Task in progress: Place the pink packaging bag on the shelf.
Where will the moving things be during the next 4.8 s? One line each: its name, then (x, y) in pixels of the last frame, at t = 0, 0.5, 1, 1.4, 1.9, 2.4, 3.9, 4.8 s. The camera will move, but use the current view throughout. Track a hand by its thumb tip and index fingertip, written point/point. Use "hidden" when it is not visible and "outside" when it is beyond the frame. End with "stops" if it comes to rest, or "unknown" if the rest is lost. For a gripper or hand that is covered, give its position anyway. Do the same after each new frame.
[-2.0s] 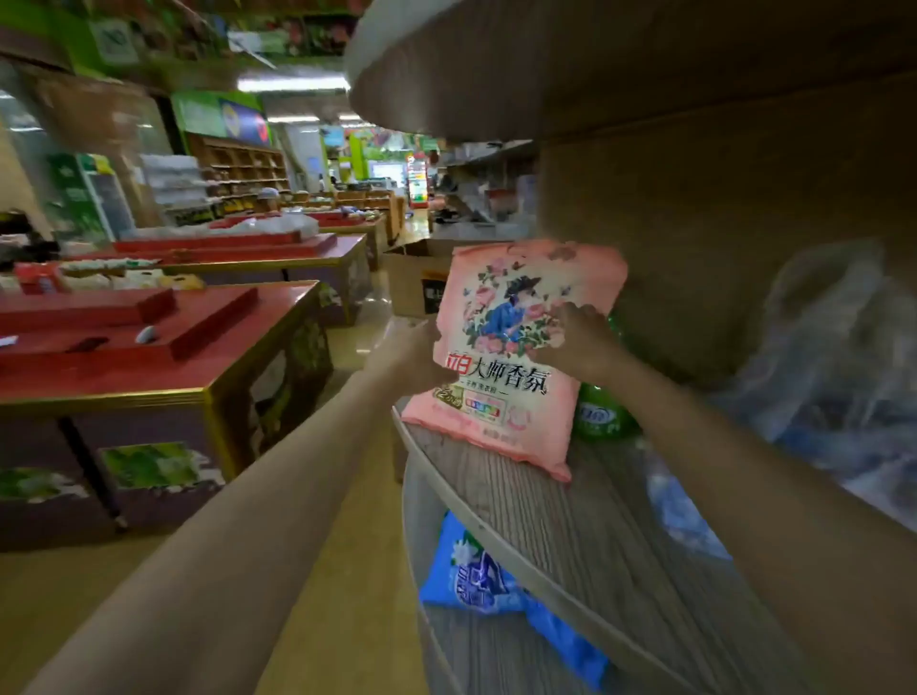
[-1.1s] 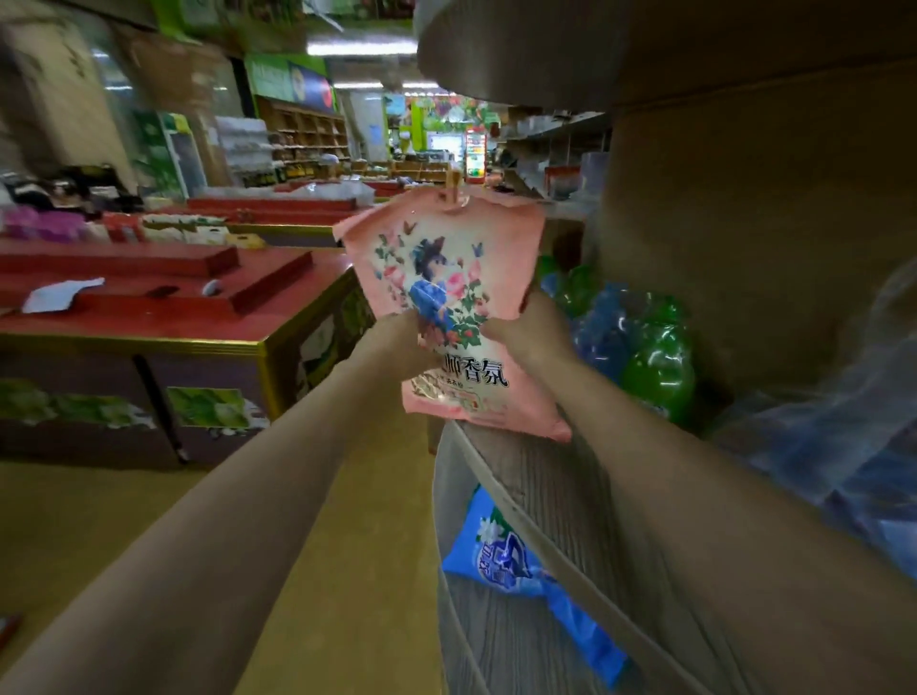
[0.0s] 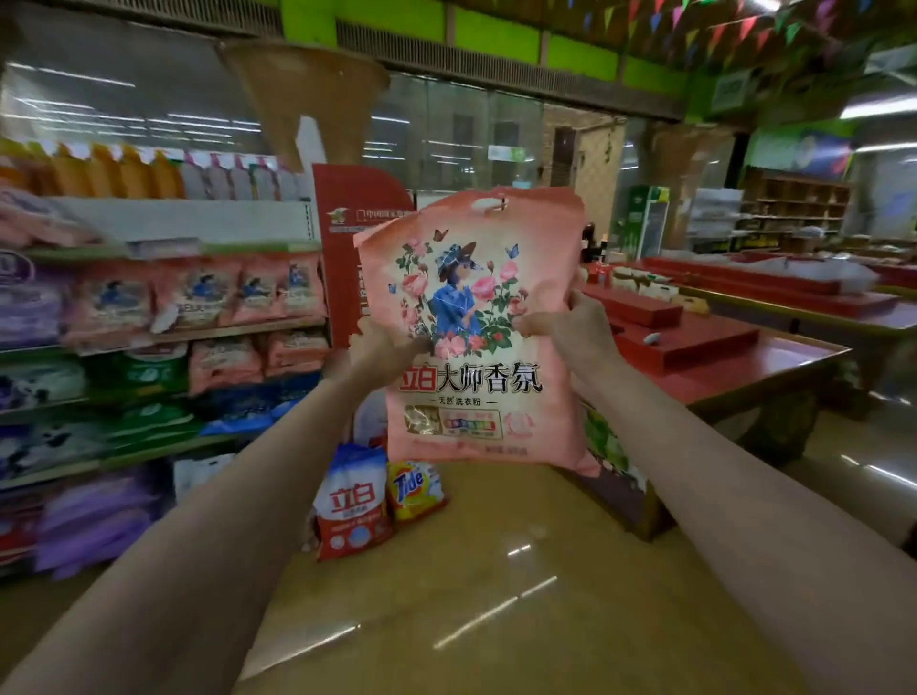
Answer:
pink detergent powder bag: (476, 330) (363, 312) (259, 297) (199, 270) (141, 257) (102, 244) (146, 210) (224, 200)
left hand: (441, 333)/(371, 334) (324, 328)/(309, 347) (228, 297)/(215, 306) (179, 265)/(159, 278) (122, 251)/(103, 263) (81, 241)/(65, 248) (122, 212)/(113, 215) (199, 211)/(196, 207)
right hand: (507, 327)/(527, 300) (385, 291)/(408, 276) (306, 297)/(327, 287) (277, 276)/(296, 261) (221, 272)/(232, 260) (174, 265)/(188, 252) (161, 217)/(167, 216) (236, 206)/(240, 206)

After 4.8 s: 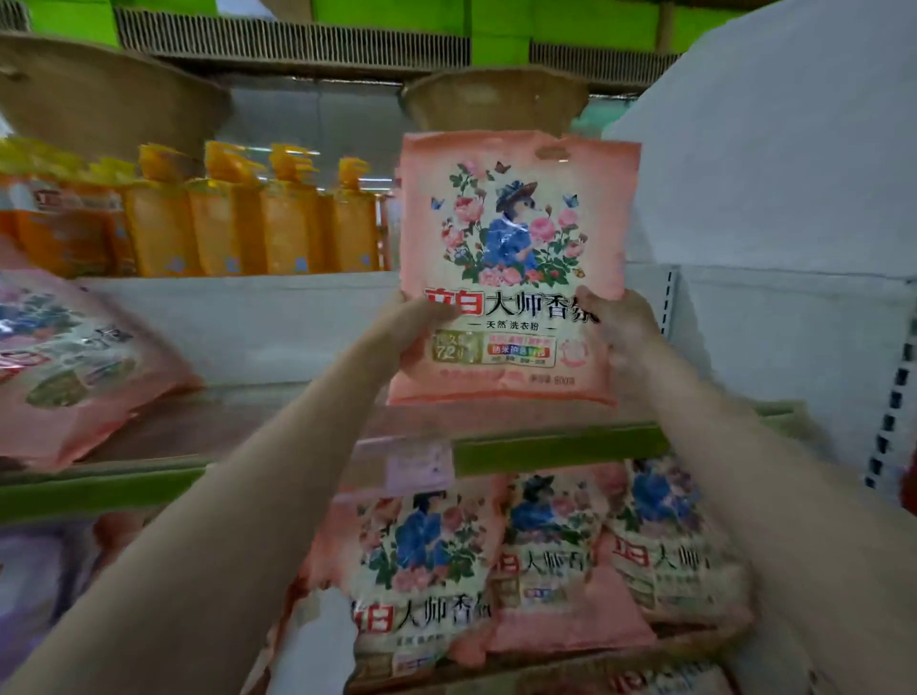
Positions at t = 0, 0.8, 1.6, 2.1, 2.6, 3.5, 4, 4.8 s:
pink detergent powder bag: (512, 268) (577, 276) (579, 289) (571, 287) stops
pink detergent powder bag: (64, 365) (64, 365) (64, 365) (64, 365) (64, 365) (19, 350) (36, 344) (42, 262)
left hand: (460, 316)/(447, 301) (533, 318)/(526, 310) (547, 321)/(535, 322) (465, 333)/(438, 317) (236, 353)/(200, 330) outside (33, 359)/outside outside
right hand: (575, 293)/(575, 289) (626, 288)/(640, 285) (629, 306)/(659, 302) (543, 310)/(570, 278) (323, 341)/(335, 297) (52, 367)/(89, 309) (134, 345)/(168, 323) (69, 274)/(98, 283)

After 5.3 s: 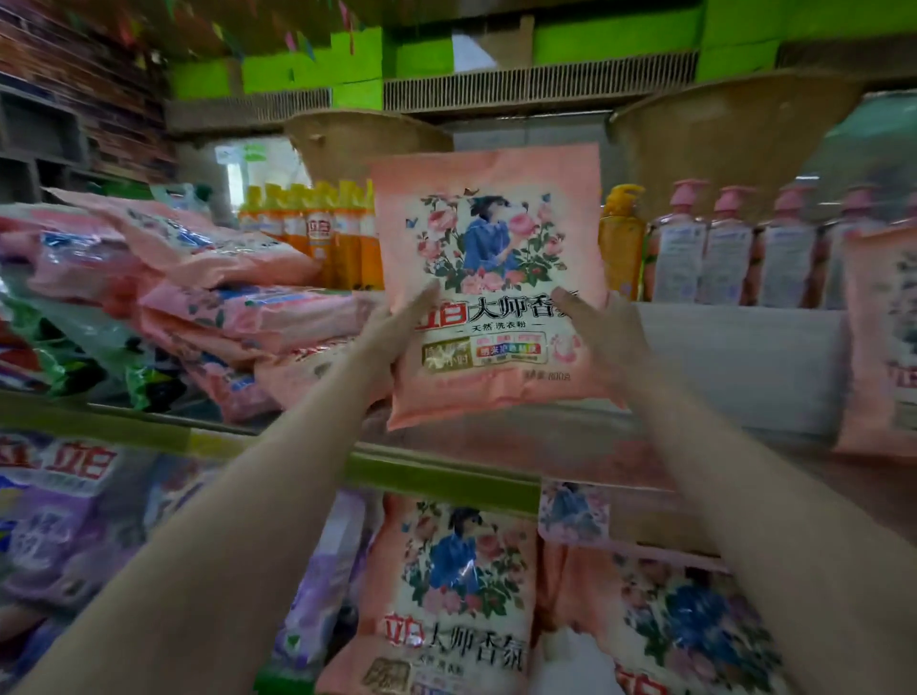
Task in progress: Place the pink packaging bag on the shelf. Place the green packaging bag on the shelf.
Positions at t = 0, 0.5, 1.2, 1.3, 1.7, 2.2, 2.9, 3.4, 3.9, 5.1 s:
pink detergent powder bag: (494, 284) (718, 305) outside outside outside outside outside stops
left hand: (450, 291)/(444, 309) (640, 324)/(614, 325) outside/(889, 340) outside/(893, 342) outside/(916, 358) outside/(880, 389) (693, 378)/(647, 354) (478, 369)/(439, 346) (271, 373)/(218, 349) (218, 293)/(179, 286)
right hand: (549, 289)/(560, 288) (766, 311)/(777, 321) outside outside outside outside (788, 376)/(816, 328) (561, 364)/(577, 318) (367, 359)/(387, 312) (218, 289)/(218, 258)

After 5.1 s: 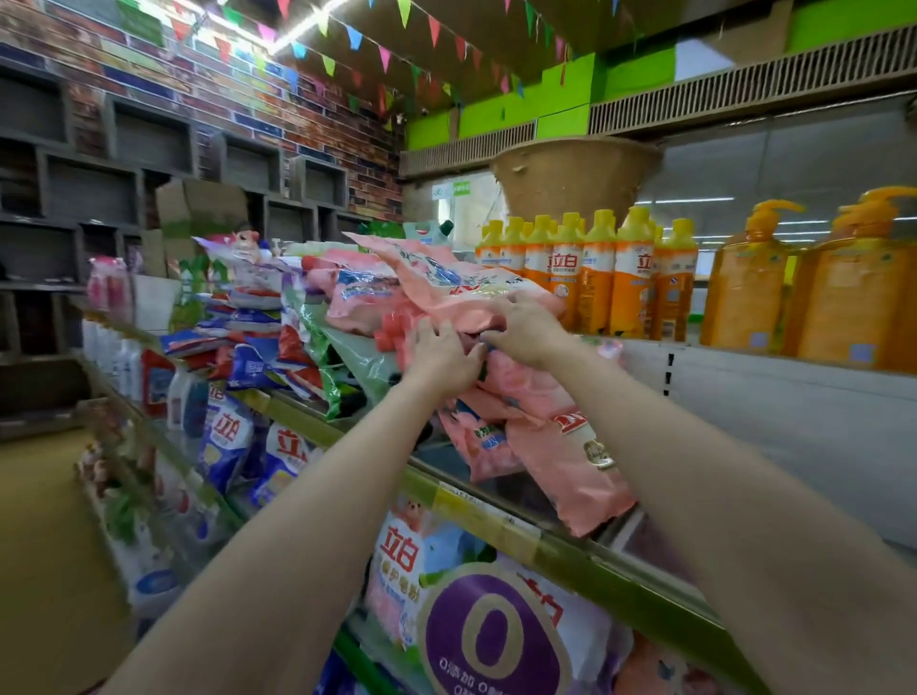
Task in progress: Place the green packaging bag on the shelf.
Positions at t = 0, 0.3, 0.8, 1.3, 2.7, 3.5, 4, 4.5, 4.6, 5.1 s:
pink detergent powder bag: (451, 284) (435, 286) (438, 277) (428, 245) outside hidden hidden hidden hidden hidden
left hand: (483, 340)/(444, 328) (457, 310)/(438, 331) (456, 321)/(461, 321) (367, 298)/(368, 301) outside unknown
right hand: (482, 334)/(482, 300) (507, 307)/(497, 313) (514, 326)/(490, 329) (521, 298)/(565, 294) outside unknown

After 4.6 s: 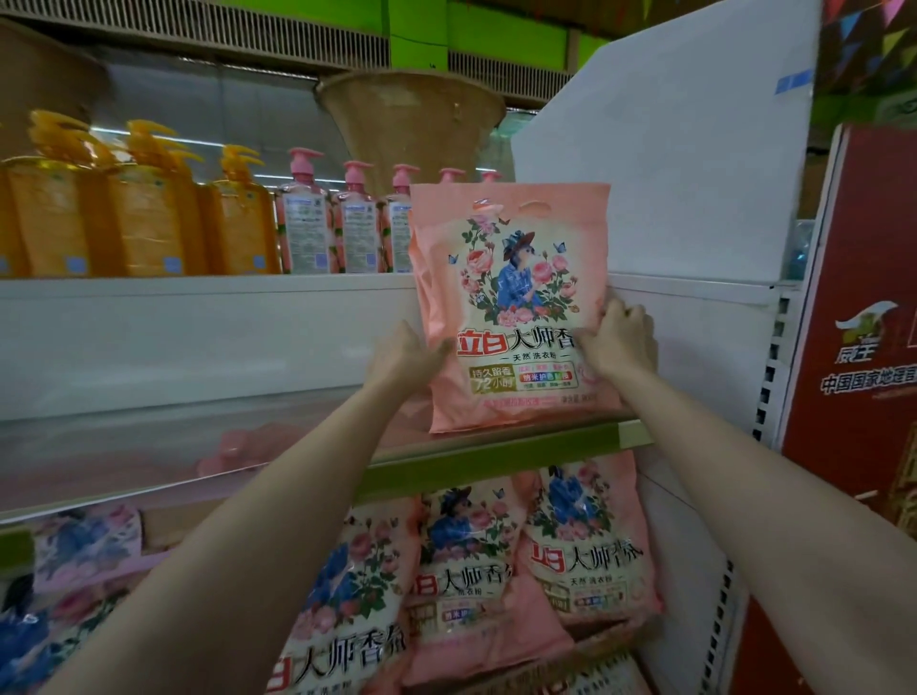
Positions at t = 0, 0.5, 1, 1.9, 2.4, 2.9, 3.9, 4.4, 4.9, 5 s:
pink detergent powder bag: (516, 307) (428, 297) stops
pink spouted soap powder pouch: outside outside outside outside outside outside outside (225, 246) (331, 281) (332, 288)
left hand: (454, 338)/(414, 335) (327, 347)/(285, 317) outside outside outside outside outside (112, 342)/(111, 312) (256, 346)/(242, 329) (261, 347)/(240, 328)
right hand: (578, 325)/(606, 306) (426, 329)/(447, 286) (76, 365)/(103, 301) outside outside outside outside (248, 333)/(257, 308) (365, 357)/(365, 331) (369, 359)/(366, 338)

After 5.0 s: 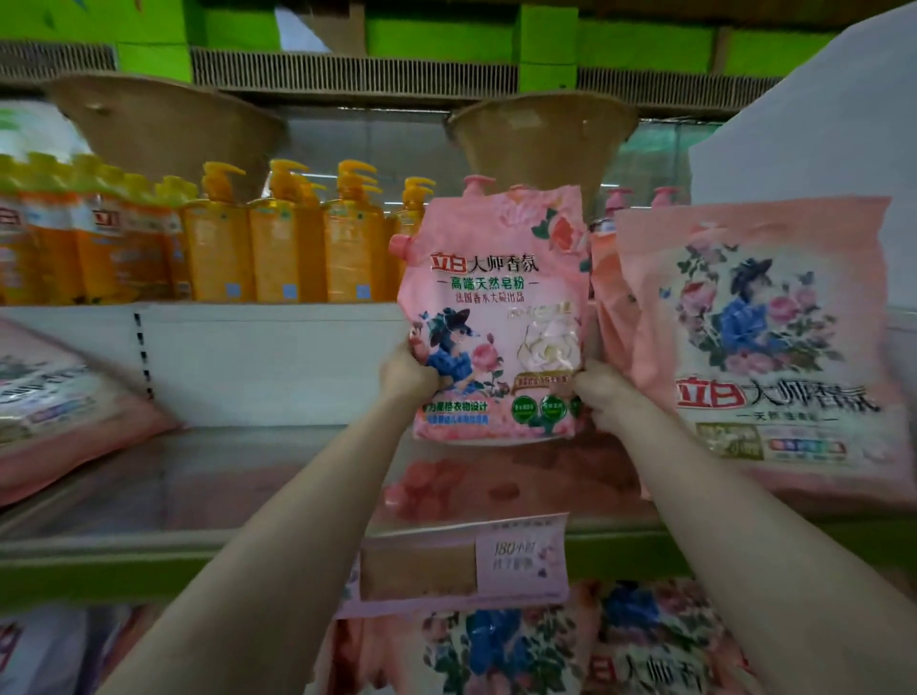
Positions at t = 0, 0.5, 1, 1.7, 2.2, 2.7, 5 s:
pink spouted soap powder pouch: (497, 315) (496, 314) (478, 317) stops
pink detergent powder bag: (64, 413) (64, 413) (64, 413) (64, 413) outside outside (793, 337)
left hand: (445, 378)/(424, 357) (446, 380)/(414, 360) (312, 386)/(287, 363) outside outside outside (781, 414)/(694, 420)
right hand: (550, 397)/(543, 372) (553, 378)/(575, 352) (457, 363)/(461, 320) (50, 398)/(88, 329) (43, 391)/(84, 344) (93, 373)/(132, 350) (891, 409)/(883, 373)

